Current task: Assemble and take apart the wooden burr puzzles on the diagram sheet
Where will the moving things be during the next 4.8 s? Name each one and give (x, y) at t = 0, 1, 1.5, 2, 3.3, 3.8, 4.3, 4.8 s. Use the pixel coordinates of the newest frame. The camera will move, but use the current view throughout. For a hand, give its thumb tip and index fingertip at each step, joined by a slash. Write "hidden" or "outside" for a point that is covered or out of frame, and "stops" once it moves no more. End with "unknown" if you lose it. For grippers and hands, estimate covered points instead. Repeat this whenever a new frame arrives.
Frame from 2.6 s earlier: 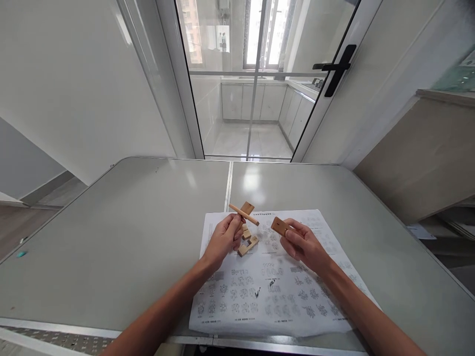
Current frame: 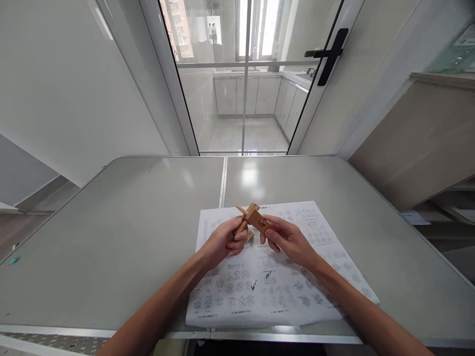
crossed pair of brown wooden puzzle slats: (246, 217) (254, 220) (256, 221) (255, 221) (262, 225) (262, 222) (259, 221) (285, 196)
flat brown wooden puzzle slat: (258, 221) (260, 221) (261, 223) (261, 222) (260, 223) (261, 220) (257, 218) (285, 198)
left hand: (245, 218)/(243, 230) (251, 226)/(254, 240) (253, 228)/(260, 235) (252, 227)/(254, 210) (256, 231)/(258, 210) (252, 228)/(252, 206) (251, 219)/(260, 211) (237, 216)/(239, 214)
right hand: (267, 232)/(256, 218) (266, 229)/(262, 228) (268, 231)/(261, 229) (268, 230)/(260, 229) (266, 228)/(262, 231) (267, 226)/(261, 231) (264, 228)/(258, 232) (288, 203)/(289, 215)

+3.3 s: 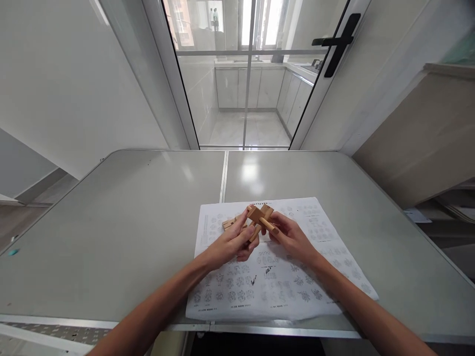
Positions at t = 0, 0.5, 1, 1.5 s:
crossed pair of brown wooden puzzle slats: (262, 221) (262, 218) (259, 217) (286, 191)
flat brown wooden puzzle slat: (260, 219) (261, 216) (257, 214) (286, 193)
left hand: (256, 227)/(258, 205) (253, 224)/(252, 201) (251, 215)/(261, 206) (237, 212)/(240, 209)
right hand: (266, 224)/(262, 227) (268, 222)/(262, 227) (265, 224)/(258, 227) (290, 199)/(289, 211)

